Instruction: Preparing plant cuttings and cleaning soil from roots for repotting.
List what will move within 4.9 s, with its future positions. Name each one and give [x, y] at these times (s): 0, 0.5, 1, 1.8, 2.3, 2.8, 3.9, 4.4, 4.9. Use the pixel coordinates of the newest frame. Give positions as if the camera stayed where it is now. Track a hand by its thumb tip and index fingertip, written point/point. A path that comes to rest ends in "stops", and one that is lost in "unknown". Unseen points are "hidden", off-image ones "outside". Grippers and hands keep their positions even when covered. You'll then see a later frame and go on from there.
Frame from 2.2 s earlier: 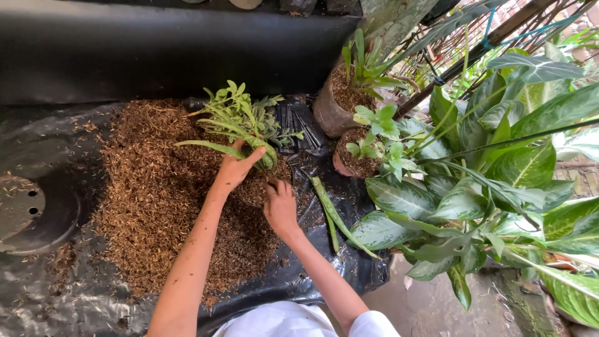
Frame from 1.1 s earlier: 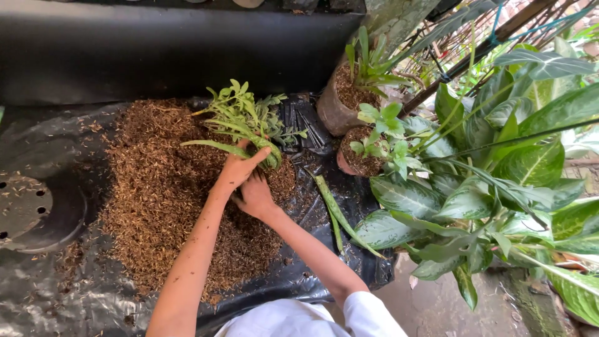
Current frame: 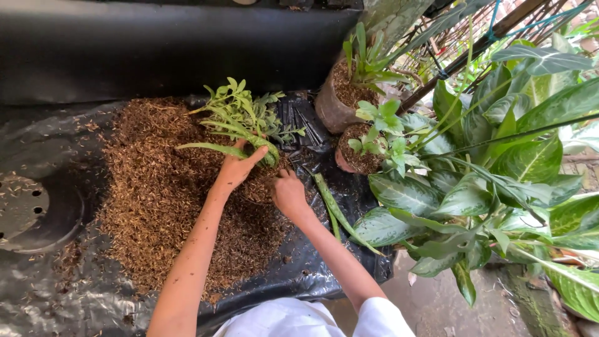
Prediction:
aloe vera plant: [253, 142] [256, 143] [255, 143] [254, 145] [264, 152] [266, 156] [280, 153] stops
left hand: [264, 149]/[247, 137] [267, 151]/[250, 135] [269, 149]/[254, 134] [261, 154]/[256, 139] [282, 154]/[252, 134] [274, 185]/[250, 170] [244, 182]/[239, 155] [263, 181]/[253, 162] [263, 174]/[258, 162]
right hand: [275, 191]/[281, 190] [242, 207]/[247, 179] [261, 200]/[268, 181] [242, 207]/[245, 179] [279, 170]/[282, 147] [278, 170]/[281, 148] [281, 181]/[292, 159] [283, 189]/[295, 170] [279, 185]/[294, 163]

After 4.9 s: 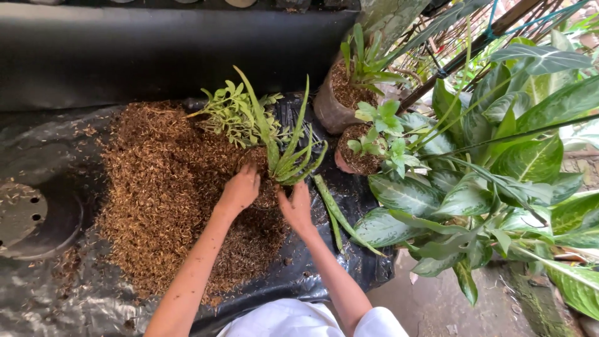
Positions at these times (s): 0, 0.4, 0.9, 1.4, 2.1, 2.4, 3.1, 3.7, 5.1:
aloe vera plant: [282, 156] [282, 156] [282, 156] [282, 156] [282, 156] [282, 156] [269, 141] [264, 149] [256, 147]
left hand: [261, 175]/[256, 163] [264, 186]/[259, 168] [257, 180]/[251, 161] [259, 180]/[254, 172] [269, 205]/[258, 186] [273, 185]/[259, 163] [293, 166]/[268, 153] [286, 171]/[262, 158] [278, 171]/[260, 155]
right hand: [278, 187]/[292, 164] [283, 188]/[292, 164] [283, 188]/[294, 163] [283, 188]/[295, 163] [285, 189]/[291, 167] [293, 188]/[292, 170] [238, 228]/[234, 218] [235, 225]/[235, 216] [246, 240]/[249, 220]

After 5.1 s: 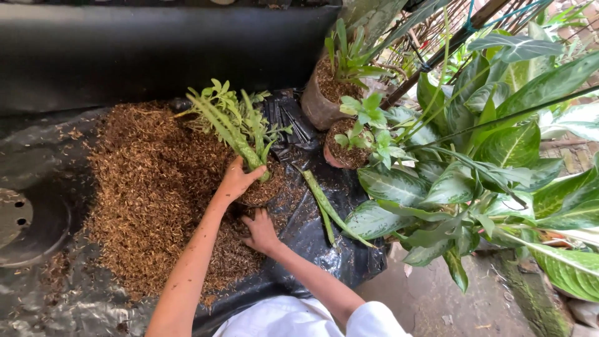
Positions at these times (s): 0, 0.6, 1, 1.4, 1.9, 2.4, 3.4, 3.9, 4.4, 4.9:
left hand: [268, 168]/[250, 153] [264, 169]/[250, 155] [255, 169]/[240, 156] [251, 172]/[241, 161] [261, 167]/[246, 143] [251, 174]/[239, 159] [256, 168]/[239, 155] [254, 169]/[239, 155] [256, 168]/[241, 153] [249, 172]/[236, 158]
right hand: [240, 239]/[242, 219] [267, 205]/[274, 191] [249, 198]/[282, 161] [275, 180]/[275, 157] [267, 162]/[255, 147] [279, 173]/[270, 155] [286, 197]/[281, 189] [322, 195]/[332, 187] [269, 170]/[261, 155] [273, 173]/[265, 163]

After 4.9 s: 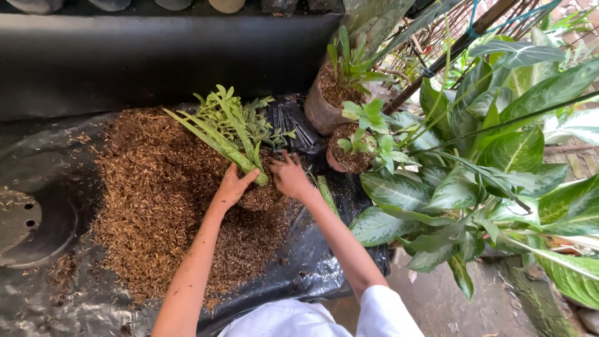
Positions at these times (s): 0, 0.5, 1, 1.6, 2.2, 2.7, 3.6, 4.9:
right hand: [276, 178]/[268, 168] [288, 181]/[273, 162] [259, 203]/[254, 199] [245, 218]/[250, 199] [253, 217]/[256, 195] [239, 232]/[229, 227] [289, 194]/[291, 183] [242, 235]/[246, 220]

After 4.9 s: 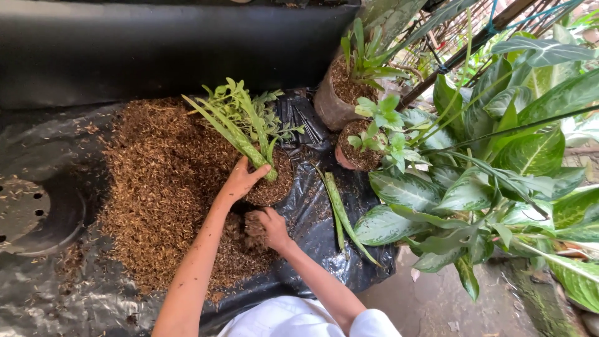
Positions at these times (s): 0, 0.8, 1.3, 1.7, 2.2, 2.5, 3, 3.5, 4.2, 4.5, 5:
left hand: [261, 171]/[250, 156] [274, 165]/[250, 154] [263, 171]/[248, 157] [264, 172]/[251, 157] [267, 169]/[247, 154] [266, 169]/[244, 157] [264, 171]/[246, 157] [264, 171]/[248, 157] [265, 169]/[248, 155] [272, 165]/[248, 156] [271, 167]/[255, 149]
right hand: [248, 228]/[252, 213] [258, 207]/[253, 190] [275, 163]/[280, 142] [282, 190]/[283, 170] [280, 159]/[271, 145] [274, 171]/[267, 149] [286, 162]/[273, 143] [281, 181]/[279, 164] [269, 192]/[283, 170] [249, 212]/[259, 190] [230, 209]/[244, 185]

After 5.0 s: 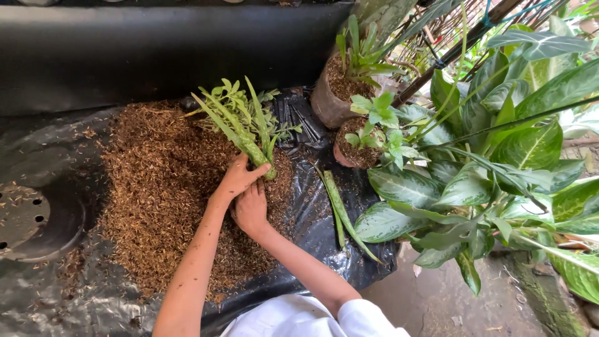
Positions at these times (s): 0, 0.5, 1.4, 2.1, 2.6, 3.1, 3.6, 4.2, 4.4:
aloe vera plant: [253, 146] [260, 145] [275, 160] stops
left hand: [269, 166]/[253, 149] [282, 167]/[250, 150] [258, 207]/[263, 197] [240, 198]/[244, 182] [251, 196]/[253, 188] [238, 181]/[249, 163] [257, 191]/[256, 189] [245, 178]/[243, 167] [247, 182]/[244, 170]
right hand: [230, 209]/[243, 185] [249, 211]/[254, 187] [277, 206]/[266, 197] [257, 199]/[249, 178] [265, 199]/[260, 189] [247, 200]/[255, 164] [273, 204]/[261, 183] [251, 176]/[250, 153] [249, 172]/[246, 149]

